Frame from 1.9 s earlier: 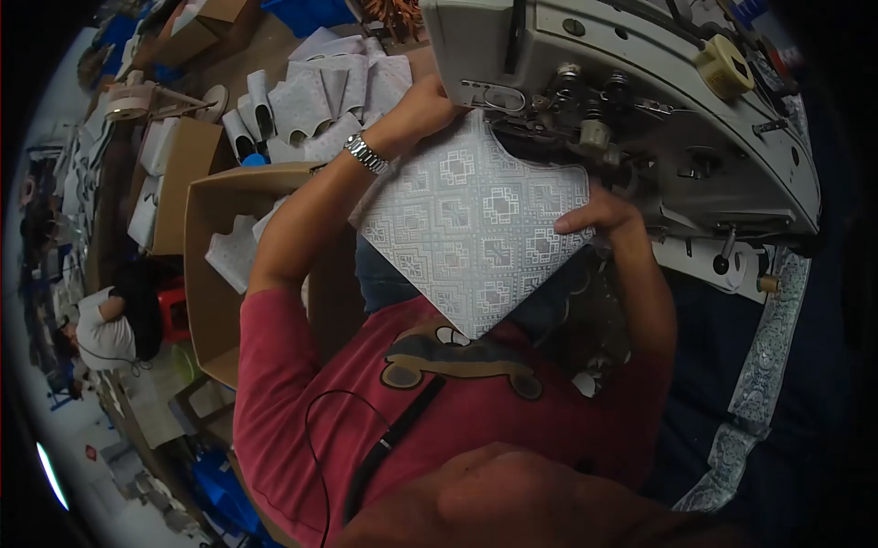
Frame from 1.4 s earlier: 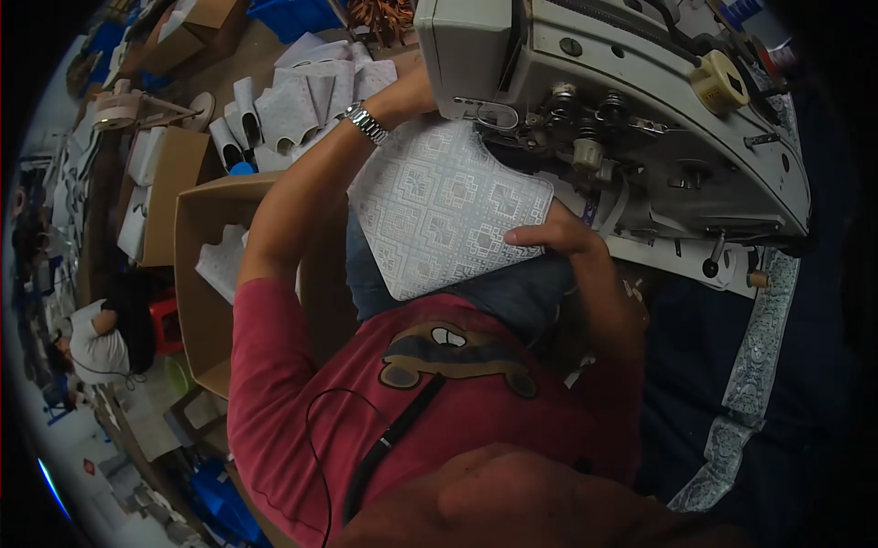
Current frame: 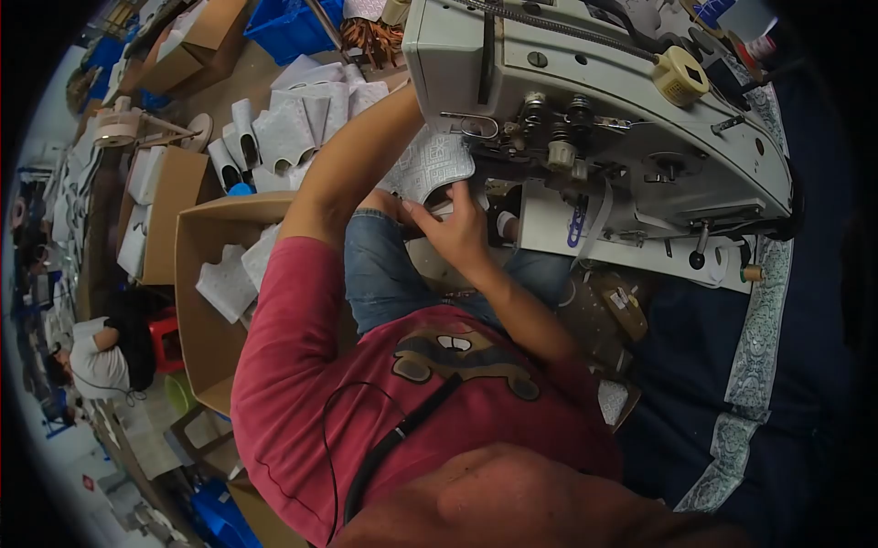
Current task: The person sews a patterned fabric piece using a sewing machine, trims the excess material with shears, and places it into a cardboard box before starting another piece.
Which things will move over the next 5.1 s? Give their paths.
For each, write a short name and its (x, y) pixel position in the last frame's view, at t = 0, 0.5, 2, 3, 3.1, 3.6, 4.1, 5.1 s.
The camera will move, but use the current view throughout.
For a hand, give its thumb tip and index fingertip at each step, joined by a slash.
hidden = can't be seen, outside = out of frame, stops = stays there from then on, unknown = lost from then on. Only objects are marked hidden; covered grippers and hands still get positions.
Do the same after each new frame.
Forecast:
silver patterned fabric piece: (431, 164) (400, 162) (411, 215) (403, 180) (402, 179) (409, 191) (402, 195) (380, 168)
left hand: (492, 68)/(488, 53) (448, 162)/(459, 125) (456, 109)/(464, 107) (297, 181)/(337, 155) (301, 171)/(339, 150) (310, 187)/(344, 165) (309, 138)/(339, 120) (397, 78)/(393, 75)
right hand: (415, 201)/(441, 175) (407, 177)/(427, 170) (481, 203)/(467, 177) (466, 178)/(464, 180) (471, 186)/(474, 186) (476, 180)/(481, 185) (471, 184)/(490, 187) (385, 246)/(390, 228)

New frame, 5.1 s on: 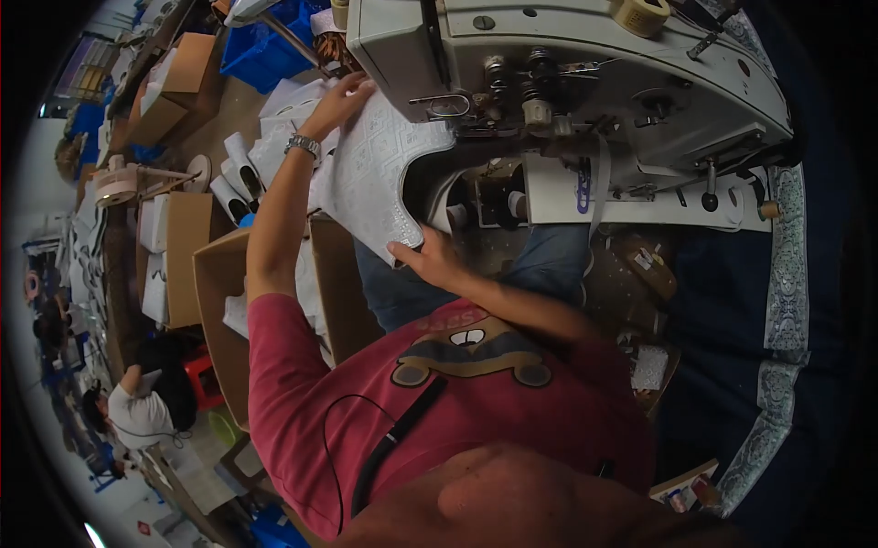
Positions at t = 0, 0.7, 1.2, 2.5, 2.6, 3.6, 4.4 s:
silver patterned fabric piece: (373, 171) (442, 256) (448, 242) (449, 233) (444, 231) (413, 189) (410, 158)
left hand: (371, 81)/(368, 78) (452, 150)/(439, 129) (422, 145)/(427, 141) (430, 112)/(435, 99) (433, 105)/(437, 90) (429, 45)/(431, 18) (458, 42)/(449, 14)
right hand: (393, 246)/(395, 227) (546, 224)/(530, 204) (560, 191)/(533, 173) (537, 205)/(498, 179) (533, 210)/(493, 180) (478, 224)/(446, 178) (411, 209)/(434, 173)

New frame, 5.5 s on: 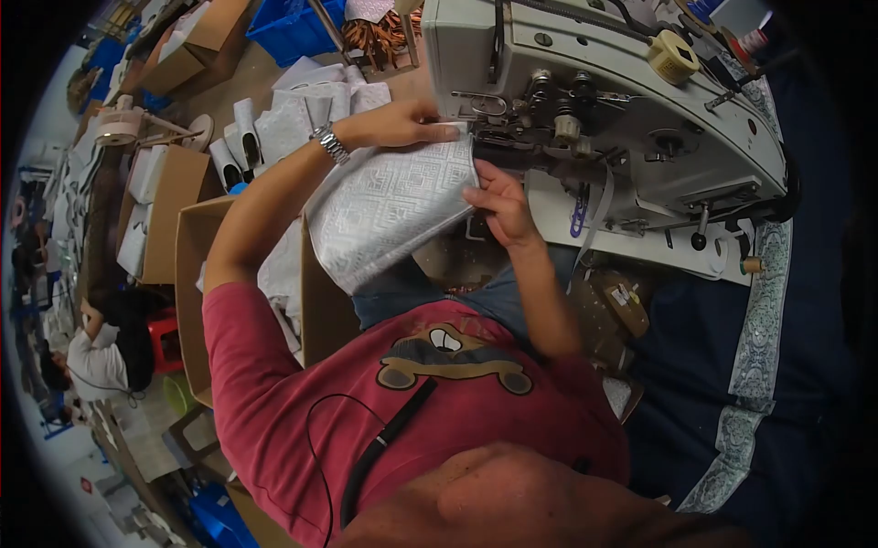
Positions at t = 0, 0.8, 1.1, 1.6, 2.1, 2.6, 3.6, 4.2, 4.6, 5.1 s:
silver patterned fabric piece: (391, 205) (415, 193) (411, 178) (419, 174) (424, 177) (410, 175) (394, 169) stops
purple thread snips: (579, 212) (579, 212) (579, 212) (579, 212) (579, 212) (579, 212) (537, 213) (494, 185) stops
left hand: (455, 139)/(441, 125) (366, 125)/(384, 112) (305, 206)/(331, 162) (317, 160)/(354, 143) (324, 159)/(338, 130) (339, 98)/(367, 99) (359, 76)/(381, 96) stops
right hand: (465, 186)/(454, 160) (479, 171)/(470, 158) (472, 160)/(467, 153) (493, 185)/(499, 180) (492, 176)/(493, 174) (485, 159)/(494, 169) (543, 227)/(542, 212) (492, 183)/(480, 198) (491, 172)/(484, 193) (487, 180)/(492, 177)

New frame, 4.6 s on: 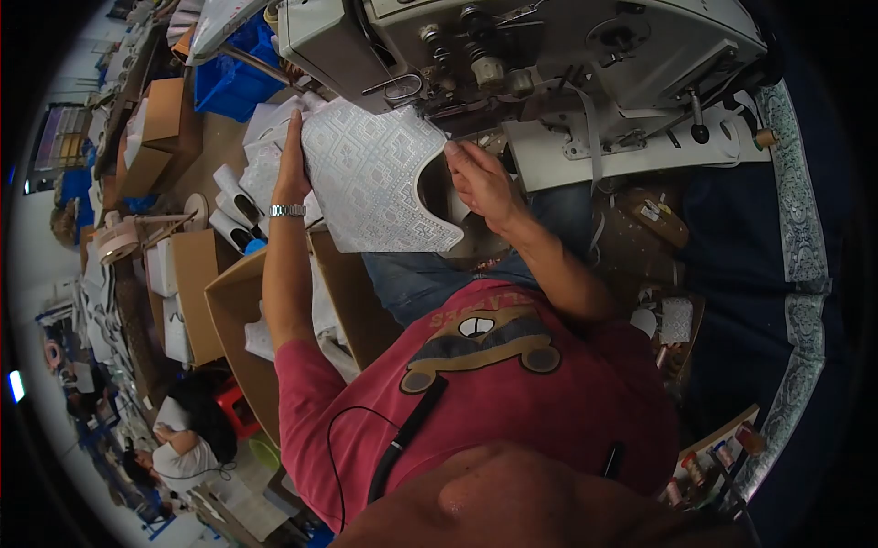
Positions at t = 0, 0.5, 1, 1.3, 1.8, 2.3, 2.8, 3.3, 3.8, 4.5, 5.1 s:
silver patterned fabric piece: (370, 175) (371, 175) (372, 176) (372, 176) (368, 176) (352, 179) (335, 164) (351, 196) (354, 205) (361, 243) (364, 241)
purple thread snips: (457, 151) (464, 150) (464, 146) (469, 166) (535, 152) (557, 136) (557, 136) (557, 136) (557, 136) (557, 136) (567, 126)
left hand: (298, 111)/(334, 118) (299, 112)/(332, 119) (298, 112)/(331, 118) (298, 111)/(333, 117) (286, 139)/(320, 133) (293, 124)/(321, 125) (298, 102)/(323, 107) (280, 153)/(303, 147) (280, 174)/(295, 167) (294, 225)/(318, 215) (286, 239)/(295, 222)
right hand: (454, 144)/(457, 168) (453, 155)/(461, 149) (459, 146)/(467, 157) (459, 142)/(463, 172) (527, 154)/(527, 154) (443, 135)/(438, 139) (429, 125)/(428, 134) (538, 167)/(535, 163) unknown

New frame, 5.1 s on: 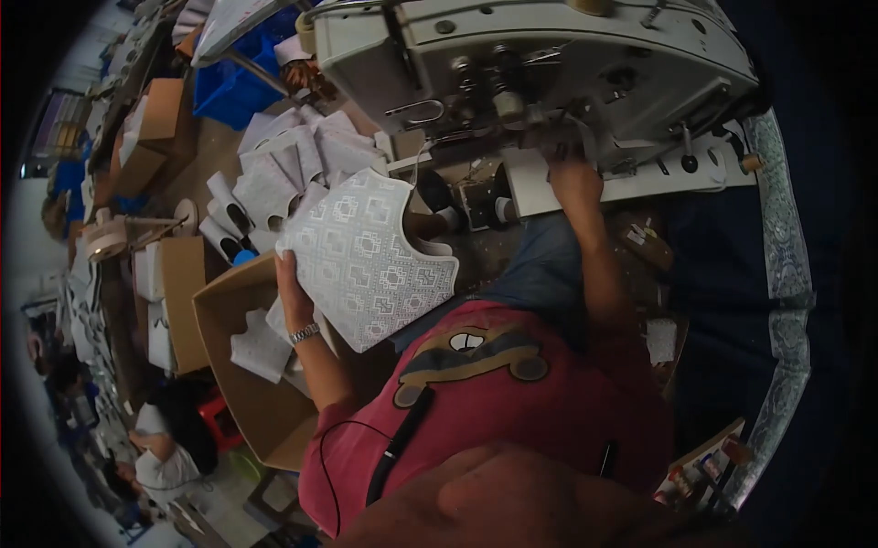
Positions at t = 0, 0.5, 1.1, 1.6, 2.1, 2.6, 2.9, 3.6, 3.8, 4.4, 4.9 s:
silver patterned fabric piece: (364, 258) (372, 264) (380, 263) (357, 246) (246, 242) stops
purple thread snips: (562, 153) (433, 193) (406, 181) (442, 201) (451, 208) (486, 180) (485, 195) (492, 201) (490, 202) (478, 212) (546, 206)
white binding tape: (590, 144) (590, 144) (590, 144) (590, 144) (590, 144) (579, 160) (581, 161) (577, 164) (579, 163) (577, 168) (582, 153)
left hand: (285, 252)/(293, 236) (284, 256)/(292, 241) (288, 262)/(296, 250) (264, 286)/(270, 274) (346, 165)/(357, 161) (405, 136)/(399, 123) (412, 140)/(406, 133) (374, 132)/(382, 127) (398, 134)/(402, 132) (417, 145)/(415, 159) (402, 126)/(408, 127)
right hand: (554, 157)/(563, 149) (443, 203)/(429, 184) (396, 187)/(383, 181) (427, 189)/(416, 188) (445, 212)/(437, 208) (463, 177)/(463, 175) (465, 195)/(464, 194) (474, 200)/(471, 202) (473, 201)/(469, 202) (460, 216)/(461, 218) (529, 197)/(520, 198)

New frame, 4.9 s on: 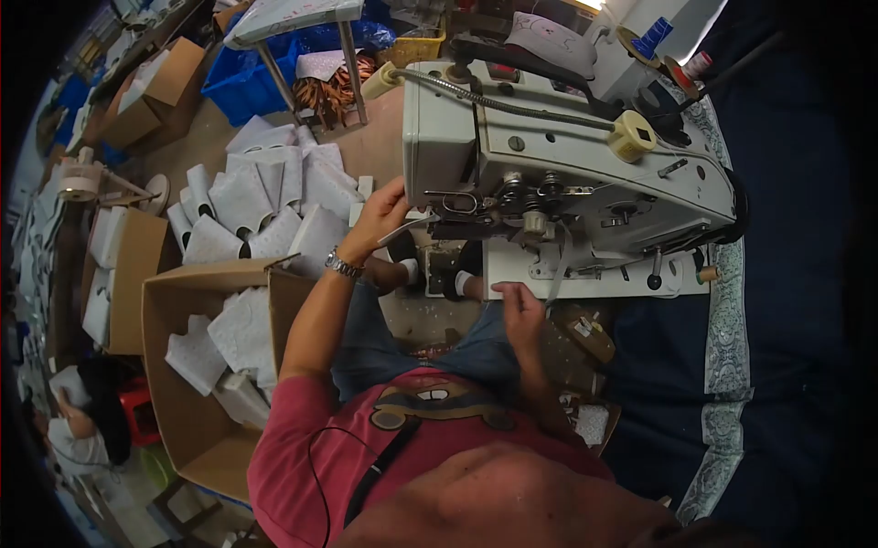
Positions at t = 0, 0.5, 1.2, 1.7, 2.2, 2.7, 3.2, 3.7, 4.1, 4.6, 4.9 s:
purple thread snips: (520, 297) (564, 262) (601, 263) (612, 289) (601, 299) (536, 265) (532, 251) (541, 263) stops
white binding tape: (564, 258) (561, 239) (582, 238) (587, 247) (585, 247) (567, 245) (571, 250) (544, 285) (560, 269) stops
patterned fabric piece with grey backing: (243, 329) (243, 329) (243, 329) (243, 329) (243, 329) (243, 329) (241, 336) (254, 328) (235, 332) (195, 360) (289, 343)
left hand: (414, 194)/(419, 196) (368, 201)/(372, 184) (400, 224)/(397, 220) (429, 225)/(424, 219) (422, 211)/(428, 210) (415, 205)/(418, 209) (241, 341)/(247, 342) (260, 351)/(274, 355) (258, 330)/(256, 334) (161, 399)/(147, 388) (234, 356)/(206, 321)
right hand: (506, 286)/(497, 285) (558, 257)/(574, 237) (599, 258)/(603, 247) (601, 272)/(605, 266) (586, 278)/(592, 271) (518, 271)/(529, 250) (512, 264)/(526, 249) (509, 320)/(514, 313) (446, 323)/(448, 315) (260, 350)/(243, 326) (329, 330)/(321, 302)

